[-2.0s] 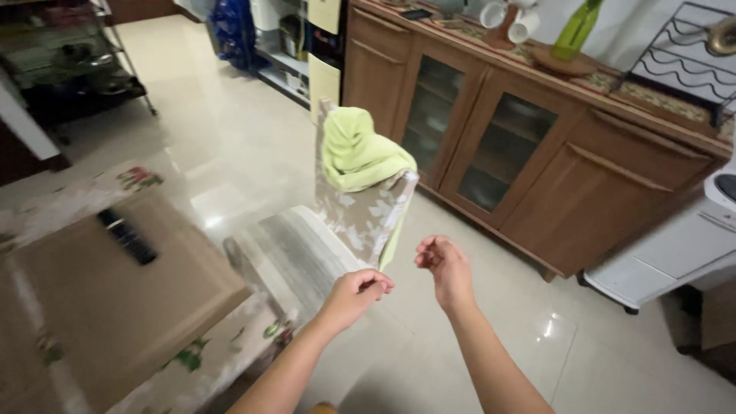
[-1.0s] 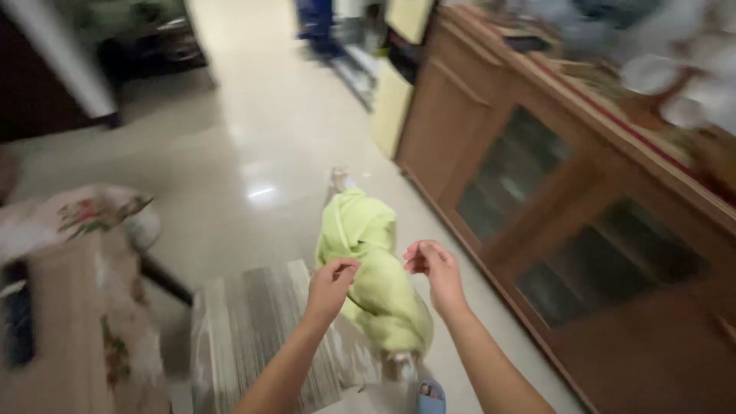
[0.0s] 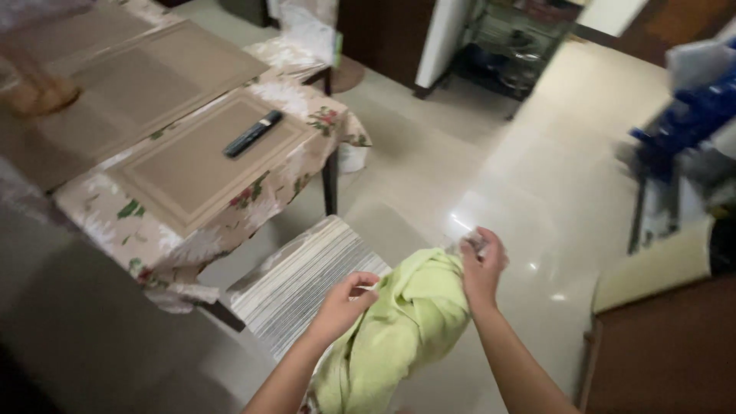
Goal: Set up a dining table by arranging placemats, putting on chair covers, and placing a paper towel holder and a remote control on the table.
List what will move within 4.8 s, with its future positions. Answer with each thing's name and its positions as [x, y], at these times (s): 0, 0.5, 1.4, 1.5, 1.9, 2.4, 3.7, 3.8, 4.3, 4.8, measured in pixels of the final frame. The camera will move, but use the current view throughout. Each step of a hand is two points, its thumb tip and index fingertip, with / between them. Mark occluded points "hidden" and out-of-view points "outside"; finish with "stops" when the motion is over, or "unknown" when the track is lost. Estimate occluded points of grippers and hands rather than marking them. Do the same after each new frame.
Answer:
chair with striped seat and green towel draped on it: [359, 316] [339, 307] [328, 280] [328, 278] [318, 271] [298, 254] [287, 234] [288, 231] [276, 225] [274, 223]
left hand: [375, 296]/[376, 282] [297, 298]/[291, 288] [293, 335]/[294, 333] [294, 330]/[292, 331] [278, 313]/[279, 313] [232, 282]/[231, 282] [199, 239]/[199, 243] [197, 231]/[198, 233] [185, 205]/[186, 207] [182, 197]/[181, 200]
right hand: [463, 243]/[476, 228] [462, 218]/[459, 213] [446, 186]/[444, 194] [445, 180]/[443, 189] [421, 172]/[417, 177] [385, 153]/[383, 156] [361, 124]/[355, 130] [358, 119]/[353, 125] [343, 104]/[340, 111] [339, 99]/[338, 104]

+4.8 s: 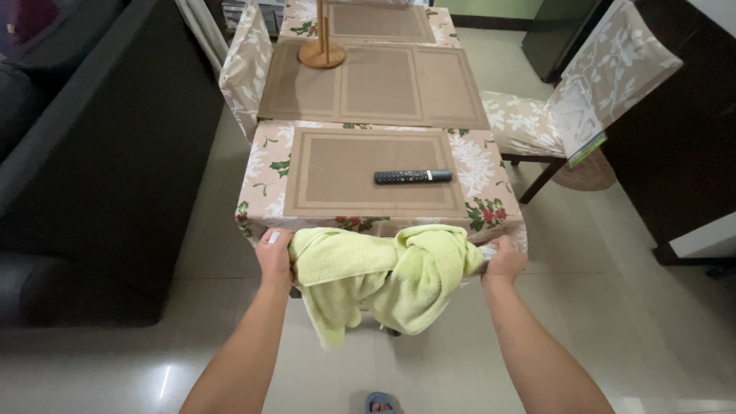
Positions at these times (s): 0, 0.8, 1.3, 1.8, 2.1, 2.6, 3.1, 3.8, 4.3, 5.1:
chair with striped seat and green towel draped on it: [377, 276] [387, 283] [388, 293] [335, 275] stops
flat white packet with green label: [577, 122] [577, 122] [577, 122] [577, 122] [577, 122] [577, 122] [577, 122] [577, 122] [599, 103] [605, 54]
left hand: [291, 232]/[289, 233] [321, 224]/[319, 213] [427, 283]/[426, 265] [550, 290]/[560, 291] [646, 303]/[654, 298] [697, 252]/[701, 249] [677, 162]/[680, 164] [635, 119]/[636, 124] [619, 101]/[620, 106] [605, 80]/[608, 86]
right hand: [500, 239]/[497, 243] [503, 245]/[494, 247] [505, 261]/[502, 259] [601, 291]/[590, 284] [720, 308]/[707, 300] outside/[727, 250] [712, 152]/[700, 154] [636, 122]/[636, 124] [607, 122]/[608, 129] [600, 92]/[597, 97]

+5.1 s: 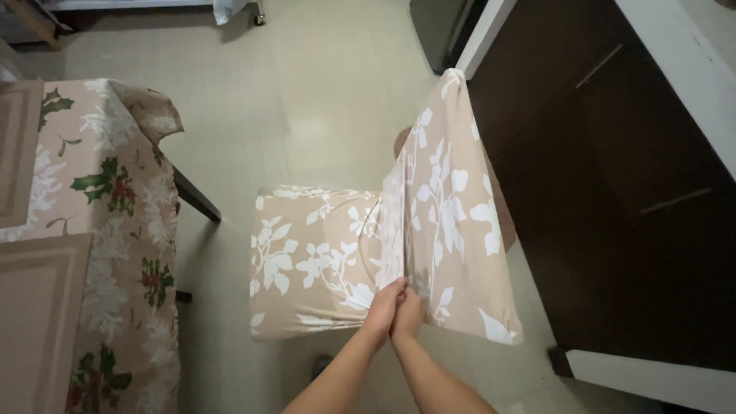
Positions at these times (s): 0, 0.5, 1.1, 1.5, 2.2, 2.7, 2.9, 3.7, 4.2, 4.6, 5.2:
chair with beige leaf-print cover: [385, 247] [385, 247] [385, 247] [385, 247] [352, 281] [330, 283] [300, 295] [174, 347] [139, 373] [105, 387] [54, 412]
flat white packet with green label: [393, 230] [385, 235] [338, 266] [384, 327] stops
left hand: [399, 281]/[409, 289] [396, 281]/[405, 278] [365, 275]/[348, 276] [378, 255]/[376, 254] [445, 264]/[406, 232] [409, 345]/[382, 320] [365, 378]/[342, 366] outside outside outside outside
right hand: [400, 289]/[397, 293] [398, 283]/[391, 288] [421, 201]/[430, 181] [410, 196]/[404, 178] [405, 203]/[395, 197] [417, 176]/[416, 157] [371, 182]/[369, 173] [193, 218]/[191, 220] [63, 230]/[67, 233] [47, 246]/[48, 249] outside

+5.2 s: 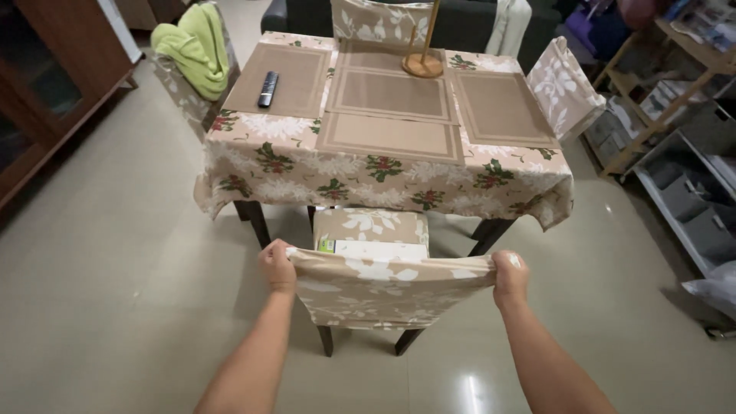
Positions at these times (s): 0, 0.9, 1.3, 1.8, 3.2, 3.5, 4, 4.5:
chair with beige leaf-print cover: [377, 278] [355, 229] [361, 262] [362, 234] [367, 201] stops
left hand: [281, 243]/[291, 251] [271, 172]/[280, 182] [264, 196]/[279, 202] [268, 162]/[276, 173] [281, 134]/[291, 142] [279, 132]/[289, 140] [278, 136]/[282, 139] [281, 143]/[289, 148]
right hand: [497, 253]/[496, 252] [459, 199]/[462, 202] [463, 225]/[463, 229] [457, 178]/[460, 178] [464, 168]/[466, 168] [465, 169]/[466, 170] [462, 159]/[462, 161] [455, 162]/[455, 162]

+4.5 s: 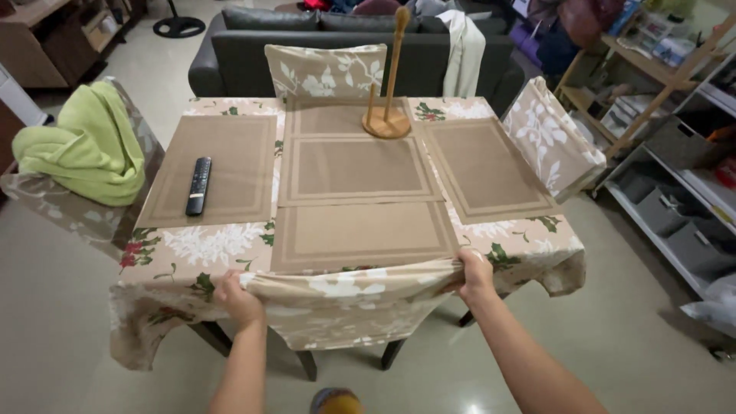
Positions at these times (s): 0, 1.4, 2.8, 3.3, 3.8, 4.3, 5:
chair with beige leaf-print cover: [351, 308] [352, 305] [326, 300] [325, 300] [322, 300] [331, 308] [339, 329]
left hand: [235, 276]/[247, 278] [260, 264]/[262, 270] [439, 257]/[448, 238] [445, 250]/[452, 246] [443, 246]/[451, 237] [446, 250]/[455, 240] [347, 319]/[341, 309]
right hand: [458, 252]/[458, 251] [437, 260]/[428, 262] [414, 271]/[408, 260] [410, 290]/[404, 275] [423, 263]/[416, 251] [431, 257]/[421, 249] [424, 277]/[422, 286]

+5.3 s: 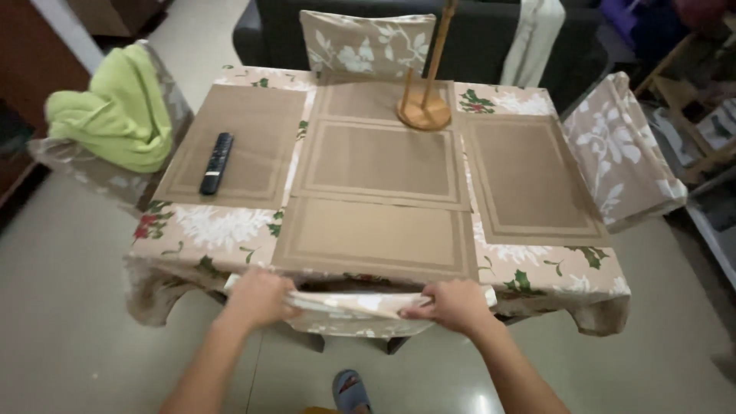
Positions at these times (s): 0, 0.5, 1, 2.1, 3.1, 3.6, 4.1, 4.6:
chair with beige leaf-print cover: [359, 316] [329, 298] [335, 280] [387, 265] stops
tan bordered placemat: [375, 238] [375, 238] [375, 238] [375, 238] [363, 210] [363, 210] [361, 212] [373, 220]
left hand: [298, 314]/[288, 299] [241, 290]/[224, 252] [242, 275]/[240, 245] [354, 163]/[360, 154] [386, 176]/[389, 173] [380, 173]/[385, 169] [331, 161]/[324, 147] [288, 169]/[279, 164]
right hand: [402, 317]/[429, 302] [403, 264]/[410, 259] [475, 241]/[458, 253] [461, 186]/[462, 186] [454, 188]/[461, 187] [456, 186]/[462, 187] [451, 182]/[459, 183] [457, 182]/[466, 183]

